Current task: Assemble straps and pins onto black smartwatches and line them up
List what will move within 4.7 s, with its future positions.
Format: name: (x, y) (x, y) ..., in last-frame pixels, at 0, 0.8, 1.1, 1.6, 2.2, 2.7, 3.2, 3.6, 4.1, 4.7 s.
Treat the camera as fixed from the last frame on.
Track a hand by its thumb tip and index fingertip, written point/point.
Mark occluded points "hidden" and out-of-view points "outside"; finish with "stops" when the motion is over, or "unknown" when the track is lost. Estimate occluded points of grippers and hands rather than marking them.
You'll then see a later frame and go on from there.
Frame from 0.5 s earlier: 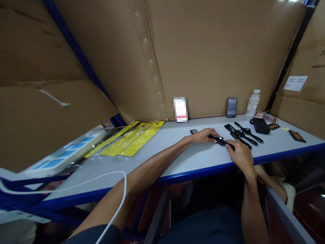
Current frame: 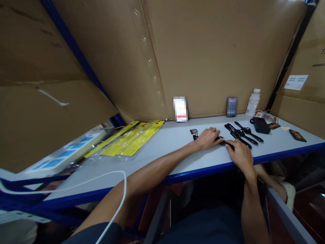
black smartwatch with straps: (222, 141) (223, 143) (222, 142) (222, 140) (223, 140) (225, 136) (229, 133) (233, 130) stops
black smartwatch with straps: (234, 134) (234, 134) (234, 134) (234, 134) (234, 137) (250, 123) (231, 126) (219, 138) (221, 140) (221, 140)
small black watch part: (195, 138) (195, 138) (195, 138) (195, 138) (195, 138) (195, 138) (195, 138) (196, 138) (204, 144) (204, 144)
left hand: (223, 140)/(217, 139) (220, 139)/(222, 140) (219, 138)/(223, 140) (218, 138)/(223, 138) (227, 145)/(224, 140) (226, 141)/(224, 131) (221, 141)/(226, 142) (198, 128)/(200, 128) (205, 125)/(207, 125) (194, 141)/(195, 136)
right hand: (228, 145)/(226, 141) (224, 147)/(226, 144) (224, 147)/(226, 145) (233, 140)/(231, 140) (237, 143)/(240, 144) (250, 134)/(250, 141) (233, 135)/(234, 140) (225, 142)/(227, 146) stops

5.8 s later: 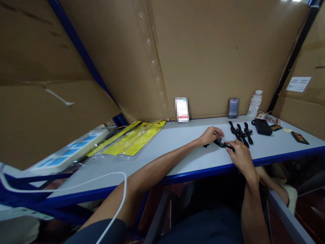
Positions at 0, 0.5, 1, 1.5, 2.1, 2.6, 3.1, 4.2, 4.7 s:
small black watch part: (206, 146) (206, 146) (206, 146) (206, 146) (206, 149) (216, 139) hidden hidden hidden
left hand: (222, 137)/(223, 138) (220, 139)/(222, 140) (209, 135)/(212, 134) (199, 142)/(201, 142) (206, 149)/(203, 147) (221, 136)/(220, 136) (214, 133)/(217, 132) (202, 142)/(204, 143) (201, 140)/(209, 140)

